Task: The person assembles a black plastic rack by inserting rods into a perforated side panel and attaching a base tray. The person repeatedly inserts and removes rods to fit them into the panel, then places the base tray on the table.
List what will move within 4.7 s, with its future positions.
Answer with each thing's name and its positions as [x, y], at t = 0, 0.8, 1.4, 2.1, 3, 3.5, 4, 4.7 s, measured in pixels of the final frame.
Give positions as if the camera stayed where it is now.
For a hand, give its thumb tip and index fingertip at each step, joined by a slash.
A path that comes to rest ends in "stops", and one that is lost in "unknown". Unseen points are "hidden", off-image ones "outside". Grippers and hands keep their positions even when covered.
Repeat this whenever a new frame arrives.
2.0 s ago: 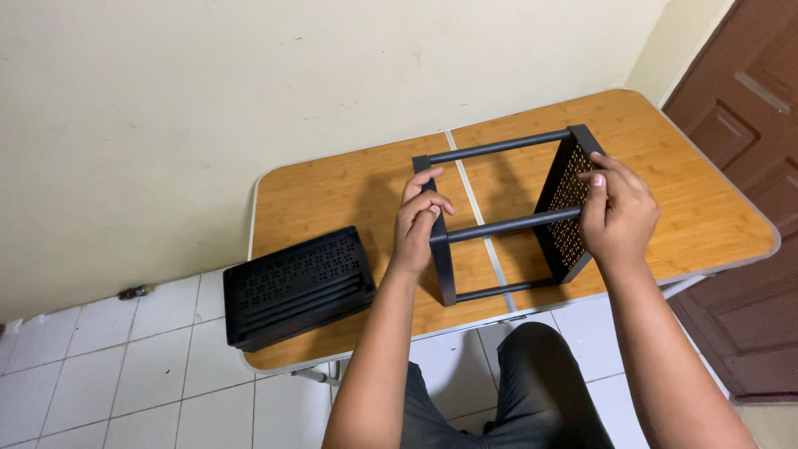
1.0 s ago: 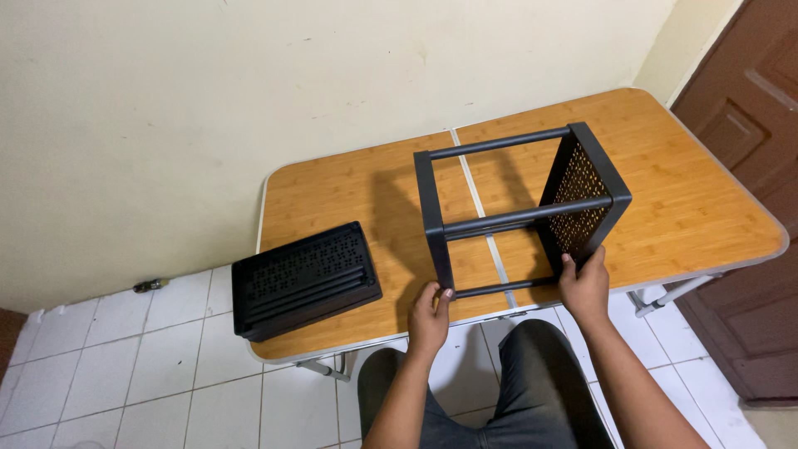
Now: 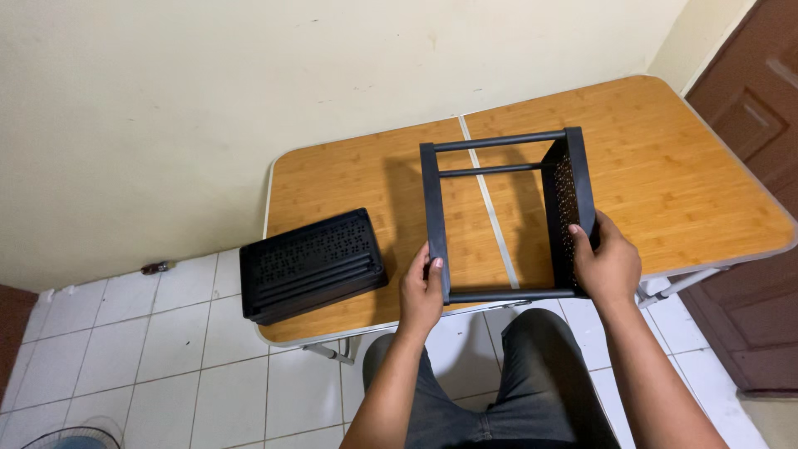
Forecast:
black perforated rack panel with four rods: [566, 206] [556, 204] [557, 212] [554, 212] [545, 204] stops
left hand: [440, 259]/[433, 240] [442, 232]/[448, 223] [448, 234]/[449, 224] [446, 233]/[449, 227] [443, 231]/[449, 227] [446, 234]/[446, 234] stops
right hand: [573, 226]/[592, 210] [550, 210]/[577, 185] [490, 249]/[493, 248] [450, 276]/[464, 264] [453, 275]/[466, 266] [454, 276]/[464, 267] stops

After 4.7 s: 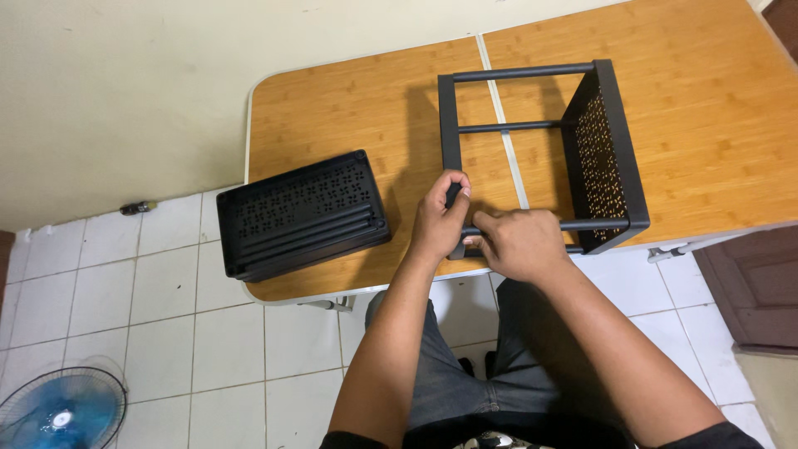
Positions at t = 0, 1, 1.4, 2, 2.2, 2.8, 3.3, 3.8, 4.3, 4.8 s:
left hand: [467, 190]/[467, 189] [467, 190]/[467, 190] [466, 191]/[468, 190] [468, 188]/[468, 185] [466, 191]/[453, 180] [472, 210]/[455, 210] [464, 210]/[464, 212] [459, 210]/[461, 229] stops

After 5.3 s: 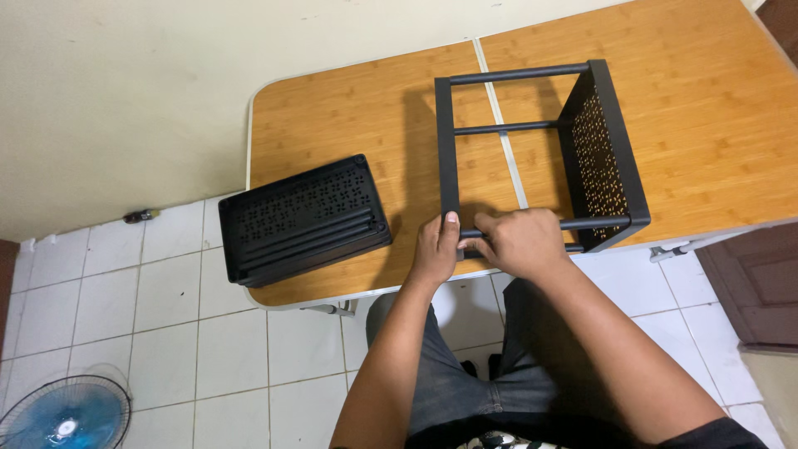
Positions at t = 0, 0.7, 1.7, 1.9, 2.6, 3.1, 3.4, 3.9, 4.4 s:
black perforated plastic tray: [448, 166] [449, 167] [451, 170] [451, 169] [459, 173] [452, 204] [448, 199] [448, 169] [455, 151]
black perforated rack panel with four rods: [597, 158] [601, 159] [610, 159] [610, 157] [643, 163] [667, 190] [689, 191] [654, 155] [656, 130]
left hand: [453, 212]/[456, 234] [453, 212]/[453, 231] [473, 246]/[462, 235] [472, 251]/[459, 251] [471, 254]/[457, 242] [466, 253]/[450, 224] [461, 245]/[426, 193] [455, 171]/[464, 139] [458, 128]/[463, 92]
right hand: [465, 245]/[493, 235] [474, 243]/[492, 228] [591, 245]/[622, 232] [591, 248]/[607, 239] [634, 245]/[661, 230] [669, 246]/[708, 216] [691, 231]/[742, 189] [669, 158]/[659, 129] [488, 172]/[498, 157]

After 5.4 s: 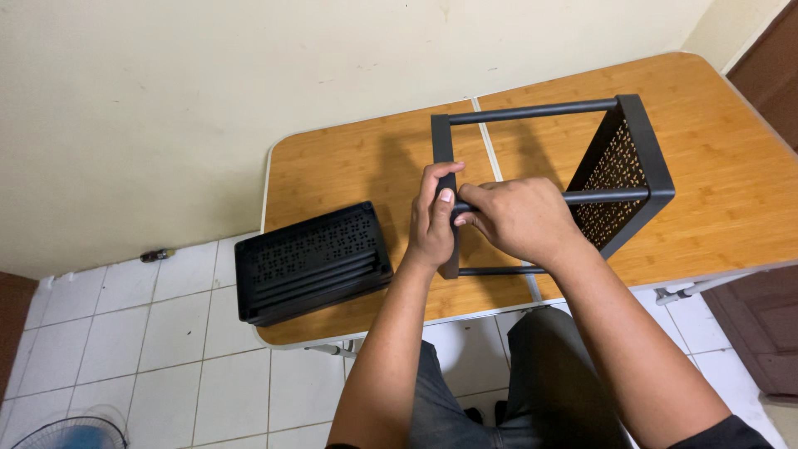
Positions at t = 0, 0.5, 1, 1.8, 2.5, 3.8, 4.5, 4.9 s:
black perforated plastic tray: [445, 193] [446, 193] [447, 191] [446, 192] [445, 194] [409, 184] [424, 176] [408, 189]
black perforated rack panel with four rods: [616, 178] [617, 179] [617, 177] [617, 179] [615, 178] [617, 185] [574, 228] [574, 228]
left hand: [446, 189]/[459, 169] [445, 188]/[462, 168] [446, 187]/[441, 149] [446, 187]/[446, 153] [434, 188]/[437, 154] [450, 222]/[443, 216] [421, 219]/[400, 203] [293, 240]/[267, 217]
right hand: [458, 219]/[479, 208] [459, 220]/[476, 204] [460, 218]/[481, 206] [460, 220]/[482, 208] [457, 227]/[483, 213] [464, 205]/[469, 179] [521, 170]/[505, 151] [535, 174]/[545, 145]

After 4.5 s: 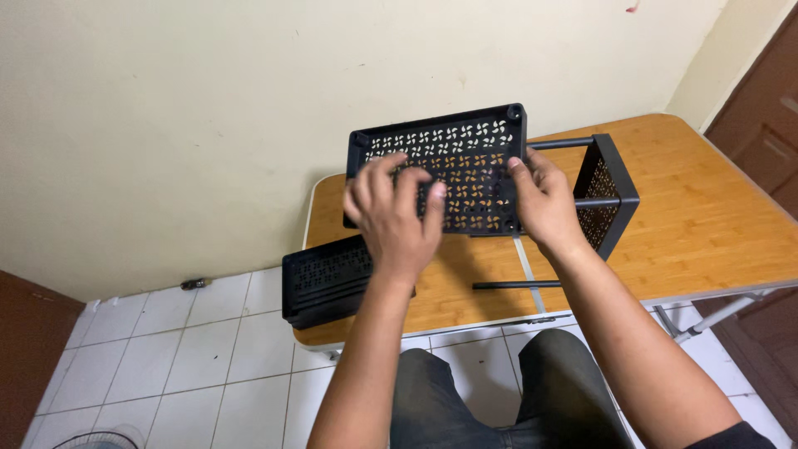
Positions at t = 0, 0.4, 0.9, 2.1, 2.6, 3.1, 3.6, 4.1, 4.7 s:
black perforated plastic tray: [439, 173] [427, 181] [370, 204] [340, 263] [343, 265] [343, 263] [342, 270] stops
black perforated rack panel with four rods: [602, 200] [602, 200] [602, 200] [602, 200] [602, 200] [602, 200] [602, 200] [602, 200] [587, 229]
left hand: [438, 184]/[423, 178] [340, 209]/[320, 193] [278, 254]/[267, 237] [271, 294]/[261, 279] [273, 291]/[265, 278] [277, 286]/[265, 277] [286, 274]/[256, 259] [352, 253]/[328, 227] [515, 241]/[517, 218]
right hand: [511, 159]/[500, 150] [523, 166]/[531, 148] [438, 195]/[450, 163] [375, 265]/[390, 236] [378, 267]/[395, 241] [379, 267]/[393, 240] [399, 253]/[419, 220] [468, 262]/[486, 230] [619, 194]/[615, 183]

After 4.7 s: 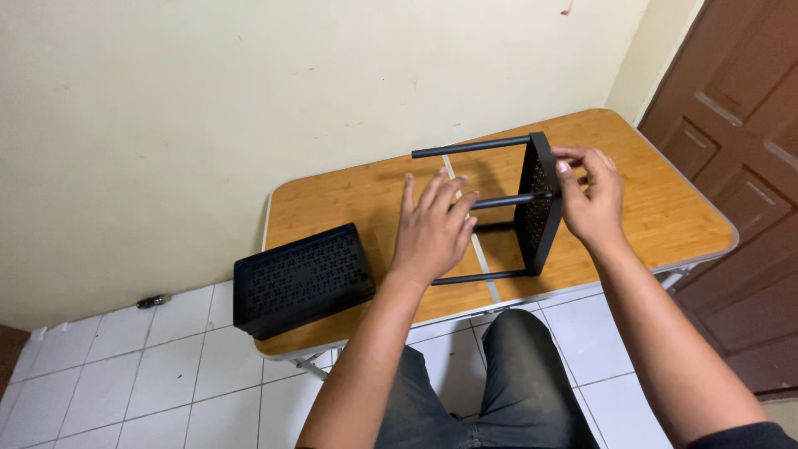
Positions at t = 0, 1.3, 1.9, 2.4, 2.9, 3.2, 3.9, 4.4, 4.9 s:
black perforated rack panel with four rods: [539, 205] [512, 194] stops
left hand: [473, 219]/[473, 196] [485, 205]/[485, 194] [477, 202]/[477, 204] [477, 207]/[482, 208] [483, 203]/[484, 195] [479, 205]/[482, 200] [480, 207]/[480, 212] [477, 210]/[480, 211] [488, 201]/[489, 185]
right hand: [564, 168]/[559, 158] [532, 174]/[513, 176] stops

